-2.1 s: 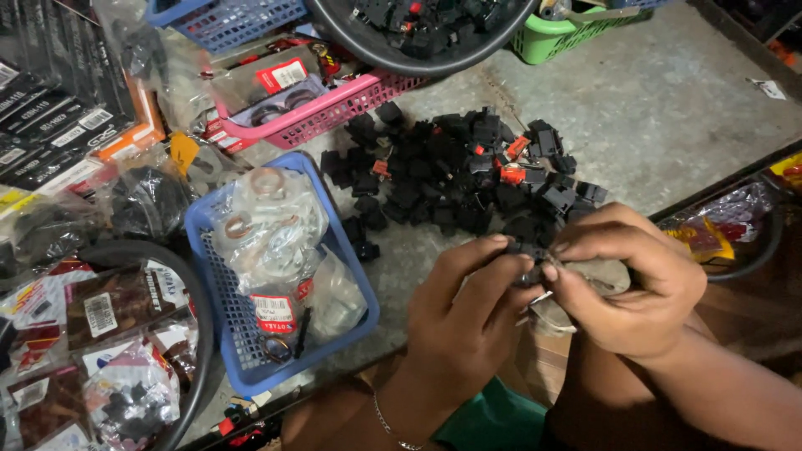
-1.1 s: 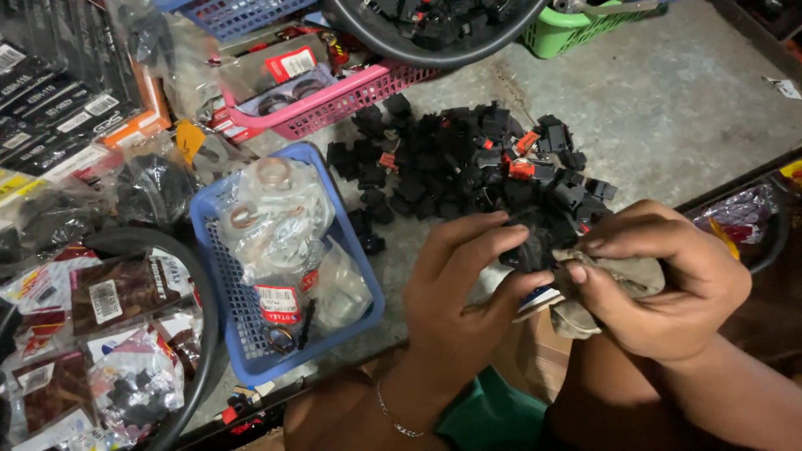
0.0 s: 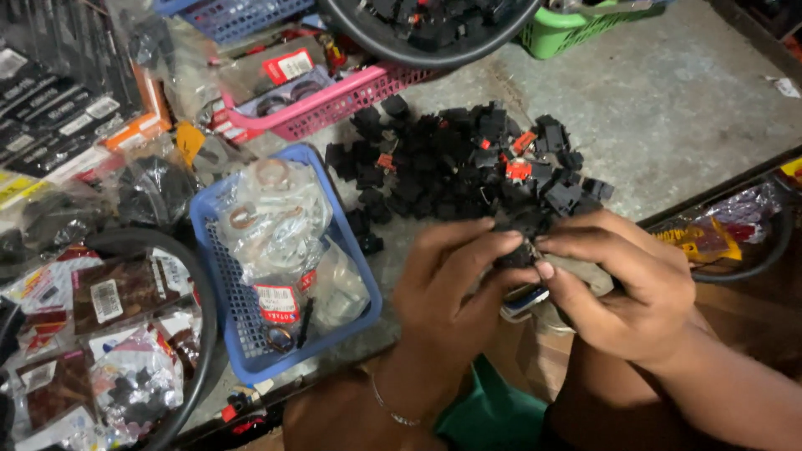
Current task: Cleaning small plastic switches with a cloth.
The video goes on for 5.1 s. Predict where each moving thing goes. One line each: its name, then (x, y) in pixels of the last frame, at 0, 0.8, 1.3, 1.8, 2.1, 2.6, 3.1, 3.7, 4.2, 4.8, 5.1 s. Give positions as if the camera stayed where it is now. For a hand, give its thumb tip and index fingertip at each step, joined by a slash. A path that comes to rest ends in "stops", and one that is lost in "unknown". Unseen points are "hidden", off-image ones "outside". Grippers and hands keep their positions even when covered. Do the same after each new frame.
beige cleaning cloth: (576, 282) (589, 289) (583, 294) (571, 294) (585, 276) (569, 295) (588, 284) (583, 286) (580, 291) (595, 205) (580, 213)
small black plastic switch: (516, 251) (517, 252) (498, 266) (510, 270) (506, 272) (508, 278) (516, 267) (515, 259) (506, 244) (477, 320) hidden
left hand: (528, 268)/(506, 236) (528, 276)/(507, 232) (521, 269)/(502, 239) (515, 274)/(512, 244) (533, 267)/(512, 242) (527, 282)/(513, 248) (545, 297)/(523, 249) (542, 287)/(516, 224) (535, 280)/(509, 214) (485, 344)/(488, 318) (426, 122)/(396, 75)
right hand: (545, 259)/(550, 241) (573, 263)/(593, 248) (557, 279)/(562, 260) (547, 277)/(550, 262) (564, 259)/(568, 243) (544, 272)/(554, 253) (556, 259)/(565, 249) (545, 268)/(559, 254) (551, 285)/(551, 271) (574, 183)/(589, 176) (555, 188)/(568, 178)

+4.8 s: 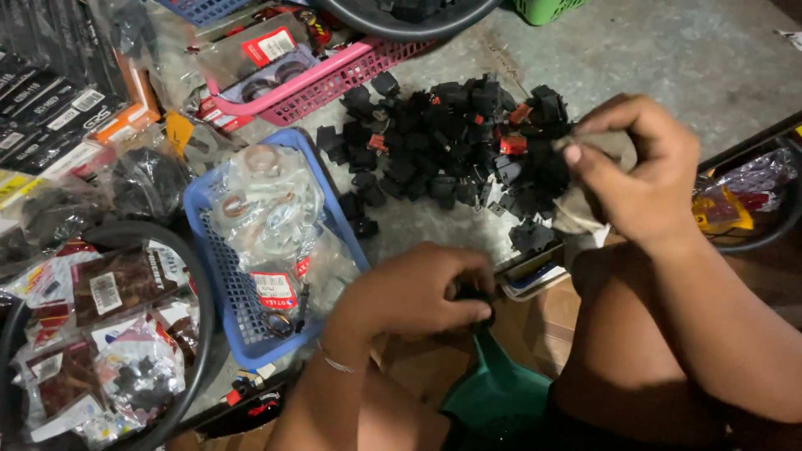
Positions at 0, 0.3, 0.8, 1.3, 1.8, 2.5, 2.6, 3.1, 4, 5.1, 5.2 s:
beige cleaning cloth: (591, 178) (576, 188) (610, 155) (612, 157) (596, 175) (557, 222) (556, 221) (560, 231) hidden (582, 162) (564, 177)
small black plastic switch: hidden hidden hidden hidden (473, 179) (516, 207) (512, 204) (521, 218) (540, 250) (430, 173) (433, 174)
left hand: (481, 322)/(485, 296) (413, 96)/(381, 49) (450, 206)/(459, 146) (468, 198)/(477, 186) (497, 195)/(495, 146) (546, 227)/(516, 181) (545, 224)/(515, 180) (525, 241)/(527, 202) (560, 275)/(557, 234) (398, 177)/(420, 150) (404, 185)/(422, 156)
right hand: (570, 156)/(586, 148) (551, 162)/(564, 151) (608, 123)/(622, 110) (627, 108)/(632, 97) (599, 133)/(595, 121) (582, 186)/(564, 174) (584, 199)/(556, 186) (542, 224)/(542, 178) (613, 273)/(596, 246) (575, 119)/(568, 110) (553, 146)/(547, 130)

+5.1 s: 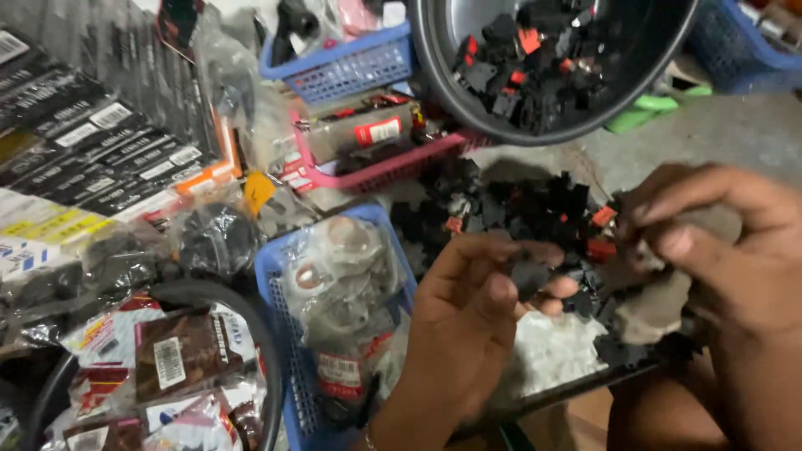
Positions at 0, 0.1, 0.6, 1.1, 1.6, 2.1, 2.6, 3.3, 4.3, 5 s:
beige cleaning cloth: (667, 276) (648, 287) (676, 246) (658, 282) (663, 295) (679, 306) (663, 323) (661, 326) (653, 327) (657, 294)
small black plastic switch: (529, 274) (529, 274) (543, 261) (584, 263) (590, 276) (594, 286) (595, 293) (592, 289) (594, 289) (578, 271)
left hand: (501, 277)/(514, 248) (502, 283)/(514, 253) (541, 272)/(559, 249) (570, 257)/(565, 227) (576, 281)/(564, 253) (578, 293)/(564, 265) (581, 298)/(573, 271) (580, 294)/(573, 265) (581, 291)/(578, 266) (566, 273)/(562, 234)
right hand: (662, 236)/(652, 225) (638, 257)/(629, 239) (642, 234)/(643, 202) (593, 293)/(613, 239) (611, 296)/(619, 259) (618, 309)/(625, 269) (614, 307)/(621, 270) (609, 312)/(618, 275) (595, 308)/(608, 267) (669, 276)/(686, 263)

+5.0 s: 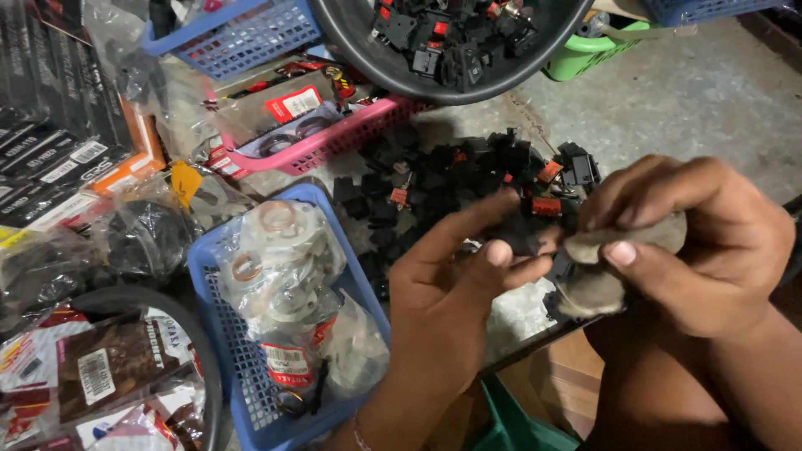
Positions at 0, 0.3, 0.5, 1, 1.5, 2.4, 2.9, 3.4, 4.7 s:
beige cleaning cloth: (608, 261) (616, 251) (626, 258) (605, 284) (626, 304) (654, 297) (656, 295) (648, 295) (662, 316)
small black plastic switch: (520, 241) (537, 239) (540, 251) (521, 212) (547, 257) (558, 277) (570, 287) (578, 287) (594, 301)
left hand: (505, 245)/(504, 200) (518, 250)/(524, 218) (531, 264)/(529, 230) (505, 227)/(495, 228) (544, 271)/(525, 278) (546, 284)/(539, 304) (568, 301)/(553, 318) (573, 319)/(571, 318) (579, 338)/(583, 324)
right hand: (620, 240)/(638, 223) (610, 251)/(631, 231) (607, 263)/(628, 239) (576, 281)/(596, 265) (584, 292)/(608, 276) (634, 281)/(650, 265) (619, 291)/(629, 270) (616, 286)/(630, 272) (635, 303)/(646, 285)

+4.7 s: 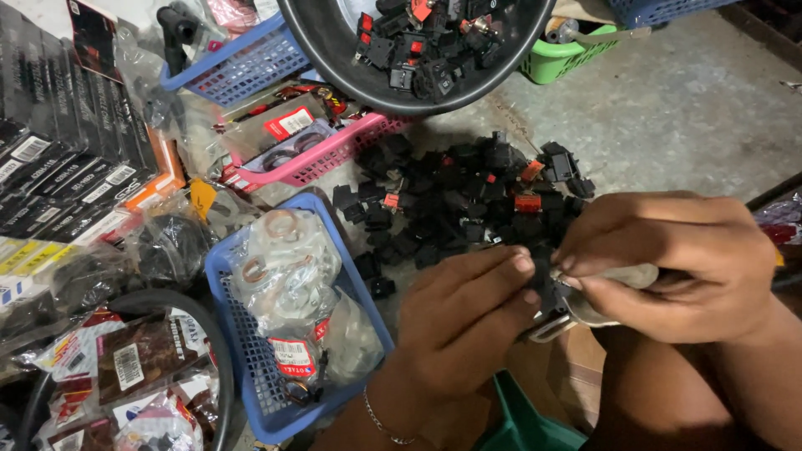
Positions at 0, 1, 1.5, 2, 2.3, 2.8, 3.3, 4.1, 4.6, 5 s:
beige cleaning cloth: (604, 284) (593, 291) (587, 283) (585, 283) (611, 271) (658, 236) (640, 236) (616, 224) (569, 243) (569, 223)
small black plastic switch: (540, 273) (518, 262) (521, 258) (527, 257) (517, 312) hidden hidden hidden hidden hidden
left hand: (531, 308)/(528, 292) (516, 274)/(507, 274) (523, 272)/(519, 273) (520, 271)/(521, 265) (514, 317)/(522, 283) (423, 114)/(385, 47) (408, 62)/(414, 56) (408, 93)/(405, 81) (459, 213)/(476, 186) (451, 193)/(458, 187)
right hand: (582, 276)/(587, 258) (581, 272)/(585, 249) (568, 258)/(578, 239) (555, 262)/(565, 244) (580, 242)/(587, 223) (648, 186)/(665, 172) (609, 197)/(630, 176) (597, 167)/(601, 155) (544, 235)/(527, 193) (560, 221)/(575, 183)

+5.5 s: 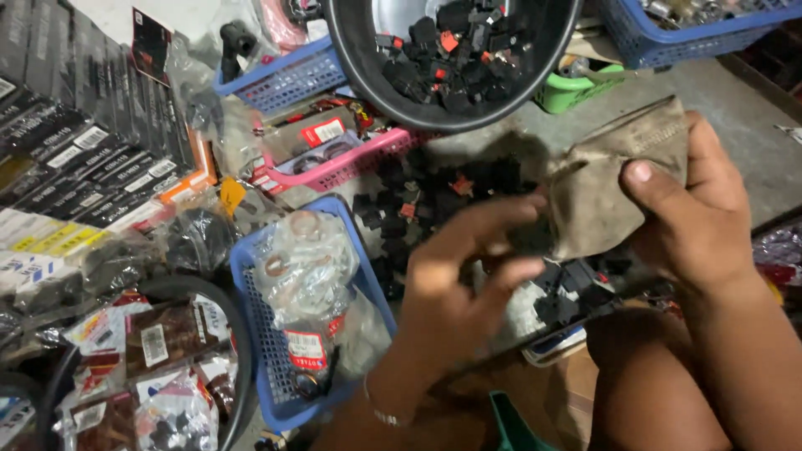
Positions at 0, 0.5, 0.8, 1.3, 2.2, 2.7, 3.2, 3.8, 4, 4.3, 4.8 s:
beige cleaning cloth: (612, 182) (543, 200) (556, 213) (571, 247) (586, 250) (571, 258) (559, 269) (615, 198) (576, 238) (567, 261) (574, 233)
small black plastic switch: (531, 236) (509, 219) (540, 245) hidden hidden (554, 256) (538, 265) (529, 266) (526, 266) (545, 271) (543, 253)
left hand: (536, 261)/(525, 214) (518, 235)/(506, 201) (541, 258)/(541, 222) (563, 288)/(592, 239) (558, 291)/(571, 252) (543, 273)/(545, 237) (534, 273)/(537, 244) (521, 266)/(503, 248) (510, 246)/(501, 246) (538, 257)/(526, 253) (538, 270)/(525, 234)
right hand: (629, 170)/(633, 135) (593, 190)/(534, 134) (600, 231)/(540, 194) (572, 275)/(555, 271) (602, 240)/(556, 220) (581, 269)/(545, 192) (563, 267)/(545, 235) (685, 204)/(646, 173) (596, 270)/(593, 210) (556, 273)/(562, 242) (562, 259)/(595, 200)

